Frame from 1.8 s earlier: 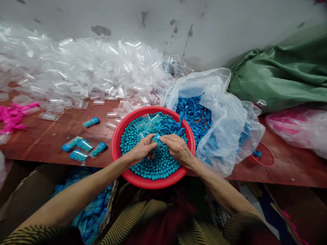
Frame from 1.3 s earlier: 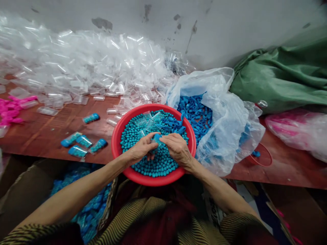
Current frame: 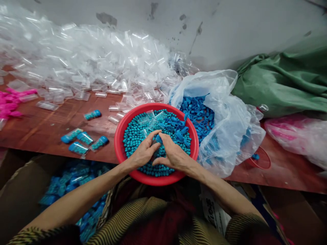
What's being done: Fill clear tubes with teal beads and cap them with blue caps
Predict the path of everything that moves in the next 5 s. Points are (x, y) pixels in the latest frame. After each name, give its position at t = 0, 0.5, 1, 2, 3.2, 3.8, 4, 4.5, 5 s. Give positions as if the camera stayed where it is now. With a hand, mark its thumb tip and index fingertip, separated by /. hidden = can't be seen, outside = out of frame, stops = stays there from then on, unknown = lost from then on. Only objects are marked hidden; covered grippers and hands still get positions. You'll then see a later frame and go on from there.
clear bead tube with blue cap: (158, 140) (156, 144) (158, 141) (100, 129) (94, 121) stops
clear plastic tube: hidden hidden hidden (153, 129) (149, 135) (155, 138) (156, 141) (153, 140) (159, 143)
left hand: (161, 144)/(162, 132) (164, 146)/(162, 142) (163, 143)/(162, 134) (107, 127)/(103, 118) (150, 134)/(147, 128) (162, 138)/(159, 135) (163, 140)/(159, 140) (161, 136)/(157, 134) (165, 143)/(161, 142)
right hand: (153, 158)/(156, 134) (151, 161)/(155, 136) (150, 160)/(161, 128) (160, 134)/(159, 126) (151, 142)/(152, 137) (162, 135)/(158, 134) (162, 143)/(161, 142) (173, 135)/(173, 135) (171, 140)/(170, 137)

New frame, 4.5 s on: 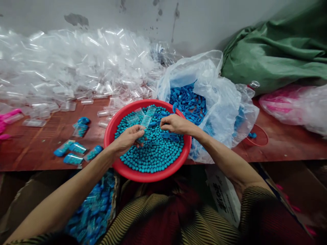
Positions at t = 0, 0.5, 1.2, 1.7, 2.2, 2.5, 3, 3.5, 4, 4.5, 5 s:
clear plastic tube: (142, 138) (150, 139) (150, 139) (149, 141) (150, 143) (151, 140) (149, 137) (149, 140) (150, 139) (144, 141) (91, 140)
blue cap: hidden (167, 130) (153, 134) (152, 137) (153, 139) (154, 137) (151, 134) (149, 137) (151, 135) (143, 138) (97, 137)
left hand: (149, 132)/(146, 132) (154, 138)/(152, 138) (155, 139)/(153, 131) (154, 139)/(153, 132) (155, 141)/(155, 136) (154, 139)/(153, 133) (153, 138)/(150, 127) (157, 139)/(154, 136) (154, 139)/(152, 131) (151, 139)/(150, 138) (93, 134)/(87, 125)
right hand: (163, 129)/(163, 130) (163, 134)/(161, 131) (157, 136)/(151, 133) (157, 140)/(156, 145) (160, 145)/(153, 144) (159, 140)/(155, 139) (146, 149)/(145, 127) (144, 157)/(145, 132) (146, 154)/(148, 128) (140, 160)/(141, 133) (146, 125)/(144, 116)

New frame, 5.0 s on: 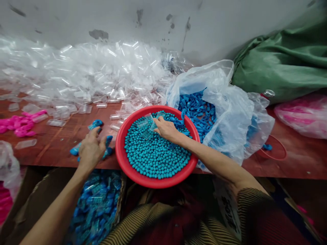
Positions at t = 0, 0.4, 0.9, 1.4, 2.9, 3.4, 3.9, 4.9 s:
blue cap: (109, 139) (108, 132) stops
clear plastic tube: (152, 123) (156, 128) (165, 138) (166, 138) (153, 143) (154, 142) (156, 142) (155, 145)
blue cap: hidden hidden hidden hidden hidden hidden (160, 137) (156, 142)
left hand: (107, 136)/(102, 128) (155, 133)/(153, 125) (163, 143)/(164, 139) (176, 141)/(174, 142) (157, 141)/(153, 141) (157, 141)/(154, 140) (159, 145)/(156, 142) (159, 144)/(158, 139)
right hand: (155, 130)/(153, 121) (162, 131)/(158, 126) (176, 144)/(176, 138) (172, 140)/(170, 131) (165, 141)/(169, 138) (158, 143)/(155, 138) (165, 139)/(159, 135) (163, 149)/(157, 144)

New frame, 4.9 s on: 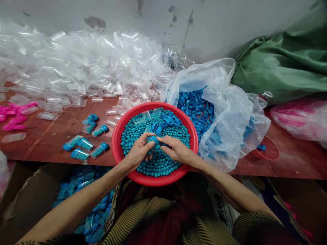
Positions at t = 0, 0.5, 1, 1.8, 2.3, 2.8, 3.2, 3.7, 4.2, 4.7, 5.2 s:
clear plastic tube: (153, 143) (154, 141) (156, 145) (141, 147) (123, 133) (107, 122) stops
blue cap: (154, 140) (157, 138) (156, 141) (141, 144) (124, 133) (111, 124) stops
clear plastic tube: hidden hidden hidden hidden (149, 130) (151, 128) (160, 130) (154, 133) (157, 138) (152, 141) (155, 140)
blue cap: hidden hidden hidden hidden hidden hidden hidden hidden hidden (166, 132) (160, 138)
left hand: (158, 142)/(156, 137) (159, 142)/(156, 134) (163, 143)/(159, 139) (146, 146)/(146, 145) (118, 132)/(115, 126) (153, 132)/(150, 128) (165, 131)/(165, 131) (158, 131)/(154, 133) (162, 137)/(159, 136) (157, 141)/(155, 139) (159, 141)/(157, 135)
right hand: (162, 147)/(155, 142) (154, 154)/(153, 134) (152, 159)/(154, 136) (139, 166)/(139, 140) (156, 135)/(154, 136) (165, 137)/(165, 139) (174, 136)/(175, 134) (172, 136)/(170, 134) (164, 137)/(162, 135) (167, 136)/(164, 133) (164, 136)/(159, 136)

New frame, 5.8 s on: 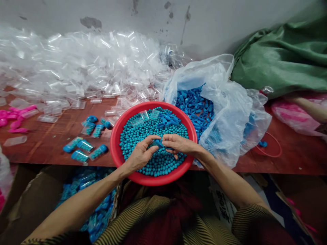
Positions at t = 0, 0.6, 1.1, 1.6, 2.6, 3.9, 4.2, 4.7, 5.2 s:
clear plastic tube: (155, 144) (154, 142) (154, 143) (153, 145) (154, 141) (98, 131) (101, 136) stops
blue cap: (159, 144) (158, 141) (157, 143) (156, 143) (160, 137) (101, 127) (107, 133) stops
clear plastic tube: (137, 121) (137, 121) (137, 121) (137, 121) (137, 121) (137, 121) (138, 121) (146, 132) (156, 131)
left hand: (158, 146)/(161, 139) (158, 146)/(160, 135) (160, 149)/(159, 139) (158, 149)/(158, 141) (158, 146)/(156, 136) (106, 128)/(102, 121) (139, 126)/(137, 118) (146, 138)/(147, 132) (158, 134)/(155, 126)
right hand: (160, 144)/(164, 146) (160, 145)/(161, 145) (158, 145)/(161, 145) (156, 146)/(160, 146) (162, 138)/(157, 133) (170, 137)/(168, 133) (169, 138)/(166, 132) (167, 140)/(165, 136) (159, 134)/(158, 133)

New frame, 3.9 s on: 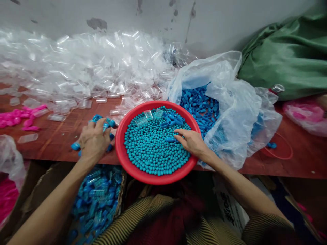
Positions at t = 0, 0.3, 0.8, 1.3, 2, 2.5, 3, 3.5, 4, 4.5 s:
blue cap: (107, 126) (112, 131) stops
clear plastic tube: (141, 120) (142, 120) (150, 131) (161, 130) (163, 138) (166, 134) (161, 136) (159, 135) (158, 138) (160, 138)
left hand: (111, 127)/(107, 120) (143, 125)/(141, 117) (150, 137)/(151, 131) (162, 133)/(159, 125) (161, 145)/(160, 142) (170, 136)/(168, 135) (165, 135)/(163, 132) (163, 136)/(159, 135) (164, 138)/(161, 130) (165, 137)/(164, 130)
right hand: (174, 137)/(172, 132) (173, 137)/(170, 132) (171, 139)/(169, 135) (163, 134)/(162, 132) (177, 143)/(179, 139) (180, 138)/(180, 133) (180, 135)/(179, 136) (165, 132)/(159, 129) (165, 136)/(159, 135) (168, 136)/(161, 137)

